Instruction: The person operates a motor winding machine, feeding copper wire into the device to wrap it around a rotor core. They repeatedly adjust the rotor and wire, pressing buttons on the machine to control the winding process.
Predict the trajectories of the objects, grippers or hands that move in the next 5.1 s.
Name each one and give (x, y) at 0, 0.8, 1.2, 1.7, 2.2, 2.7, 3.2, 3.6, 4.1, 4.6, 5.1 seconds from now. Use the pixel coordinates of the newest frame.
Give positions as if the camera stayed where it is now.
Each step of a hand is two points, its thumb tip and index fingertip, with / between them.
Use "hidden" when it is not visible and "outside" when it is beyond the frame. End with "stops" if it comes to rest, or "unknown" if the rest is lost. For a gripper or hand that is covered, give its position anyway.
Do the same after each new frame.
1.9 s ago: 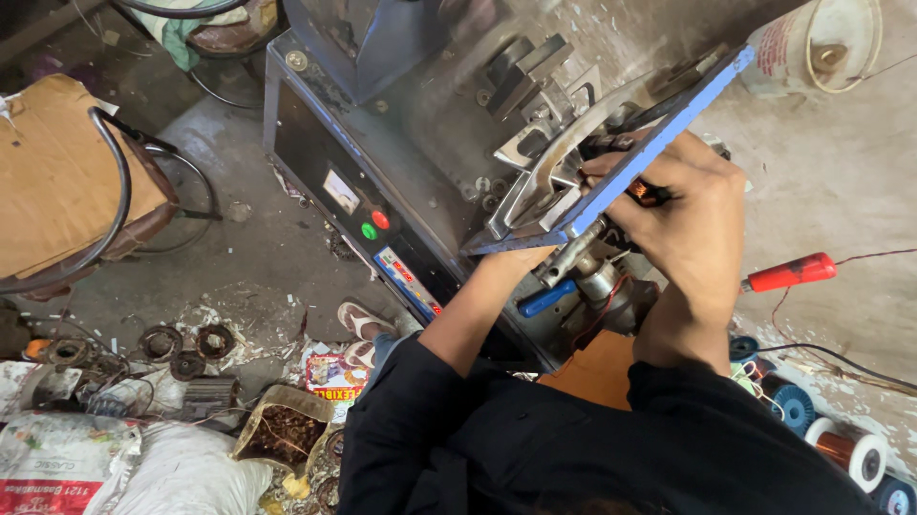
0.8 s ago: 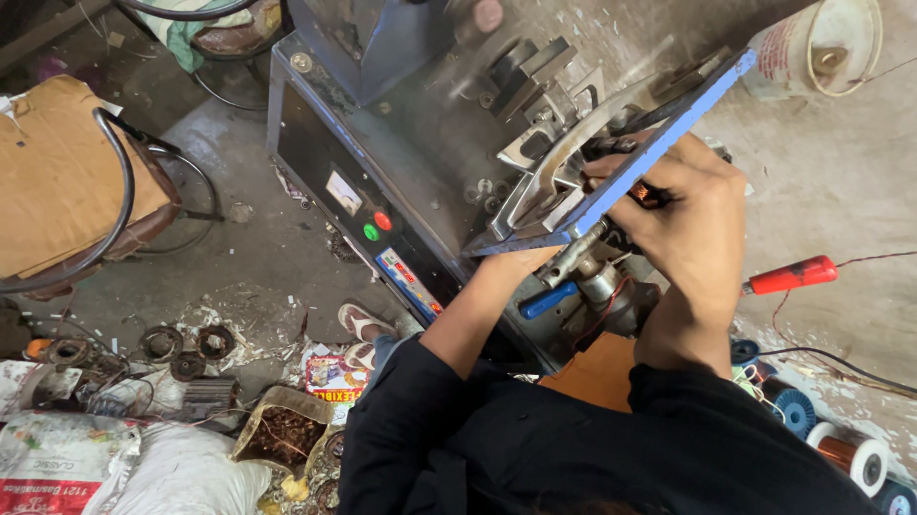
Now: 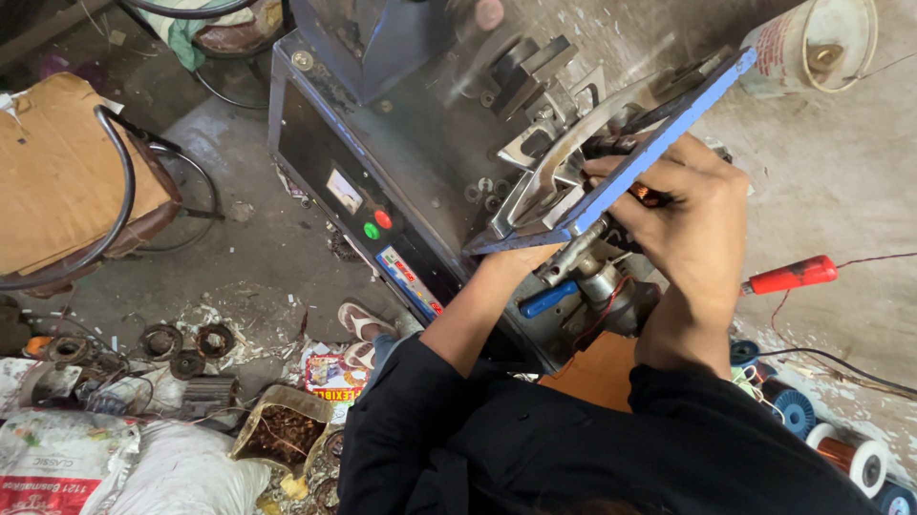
left hand: (547, 184)/(567, 173) (558, 189)/(566, 172) (548, 184)/(566, 174) (549, 187)/(564, 175) (547, 184)/(564, 170) (548, 185)/(564, 172) (553, 194)/(565, 166) (557, 194)/(568, 172) (578, 323)/(582, 285) outside (395, 64)/(430, 60)

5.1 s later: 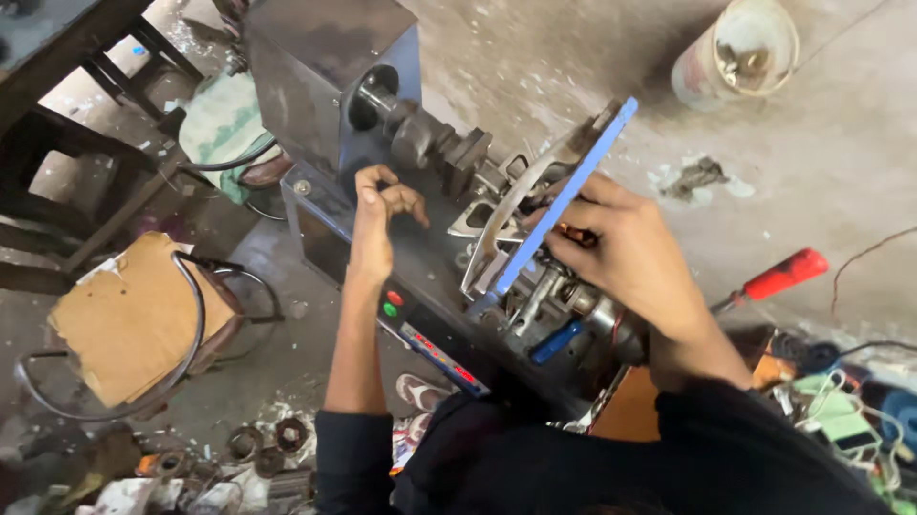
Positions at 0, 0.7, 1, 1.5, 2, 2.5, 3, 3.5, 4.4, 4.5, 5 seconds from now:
black slotted rotor core with copper windings and shaft: (573, 233) (582, 231) (580, 242) (594, 262) (587, 267) (615, 287) (612, 258) (594, 253) (584, 272) (587, 276) (613, 264)
left hand: (365, 173)/(398, 163) (558, 311)/(530, 270) (588, 291)/(550, 241) (586, 295)/(558, 252) (575, 292)/(557, 257) (594, 323)/(562, 241) (553, 254)/(574, 224) (543, 237)/(550, 217) (494, 369)/(499, 354) (432, 365)/(432, 350) (432, 374)/(419, 336)
right hand: (554, 239)/(543, 213) (561, 235)/(549, 205) (561, 238)/(553, 208) (583, 260)/(600, 221) (572, 268)/(578, 242) (622, 281)/(628, 266) (607, 248)/(608, 226) (573, 245)/(570, 222) (555, 259)/(547, 227) (563, 259)/(554, 226) (591, 240)/(583, 218)

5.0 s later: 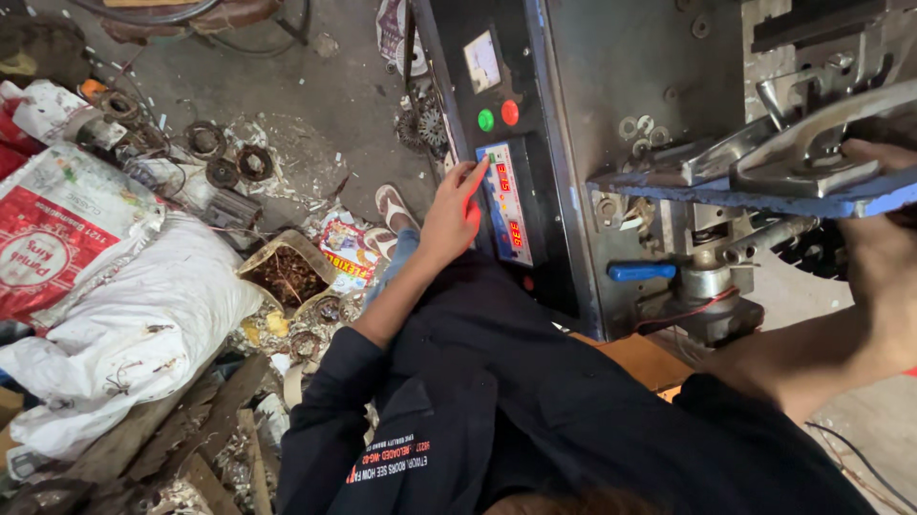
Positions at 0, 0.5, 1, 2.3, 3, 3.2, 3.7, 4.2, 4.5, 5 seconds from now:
black slotted rotor core with copper windings and shaft: (831, 229) (879, 228) (889, 226) (831, 207) (848, 207) (845, 205) (840, 212) (826, 229) (816, 231) (867, 173)
left hand: (471, 208)/(484, 163) (490, 188)/(491, 156) (679, 239)/(700, 218) (724, 171)/(740, 162) (722, 182)/(744, 160) (727, 176)/(740, 163) (723, 166)/(742, 159) (727, 168)/(757, 164) (735, 174)/(764, 172) (775, 154)/(804, 149)
right hand: (835, 188)/(849, 157) (858, 189)/(896, 152) (865, 188)/(906, 149) (854, 181)/(891, 146) (860, 180)/(899, 144) (864, 180)/(904, 143) (860, 185)/(900, 148) (830, 205)/(866, 168) (821, 194)/(840, 172) (837, 147)/(858, 123)

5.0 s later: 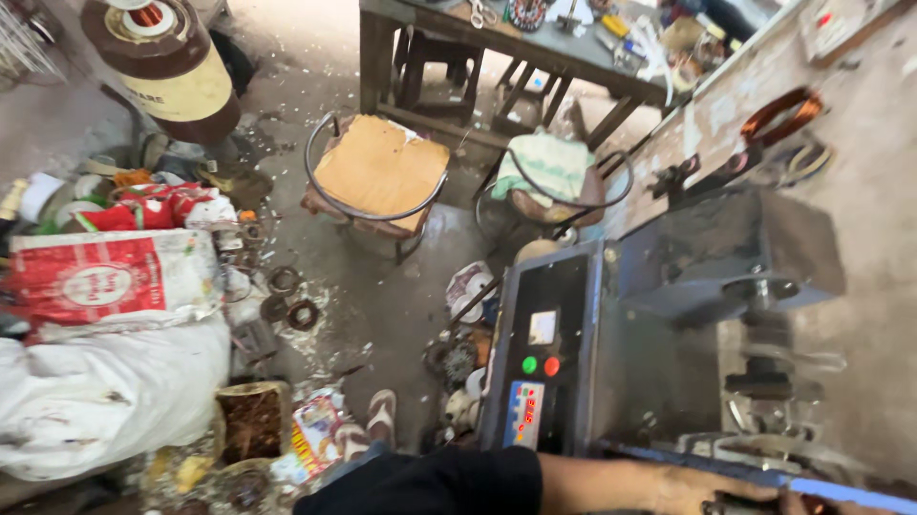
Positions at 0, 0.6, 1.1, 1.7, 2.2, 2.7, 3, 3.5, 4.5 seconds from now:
black slotted rotor core with copper windings and shaft: (802, 506) (802, 499) (803, 505) (805, 509) (803, 509) (797, 512) outside (779, 504) (772, 480)
left hand: (738, 466)/(759, 473) (740, 480)/(756, 483) (741, 486)/(754, 485) (747, 492)/(757, 488) (749, 489)/(756, 489) (743, 487)/(754, 484) (725, 511)/(738, 505) (716, 468)/(735, 469) (716, 443)/(738, 446)
right hand: (783, 470)/(796, 459) (780, 475)/(795, 463) (782, 483)/(797, 469) (783, 483)/(799, 469) (779, 485)/(796, 472) (777, 486)/(792, 471) (773, 494)/(793, 474) (797, 482)/(818, 463) (810, 499)/(826, 479)

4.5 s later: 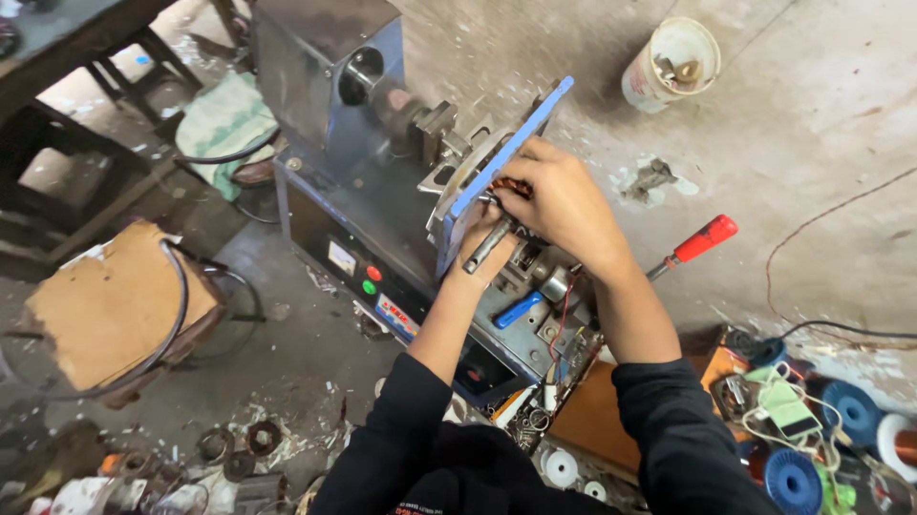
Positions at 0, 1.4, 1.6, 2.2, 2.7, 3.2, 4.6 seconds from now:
left hand: (489, 201)/(508, 179) (488, 204)/(498, 184) (490, 211)/(498, 187) (491, 208)/(498, 186) (488, 216)/(505, 200) (502, 208)/(513, 191) (366, 189)/(369, 182)

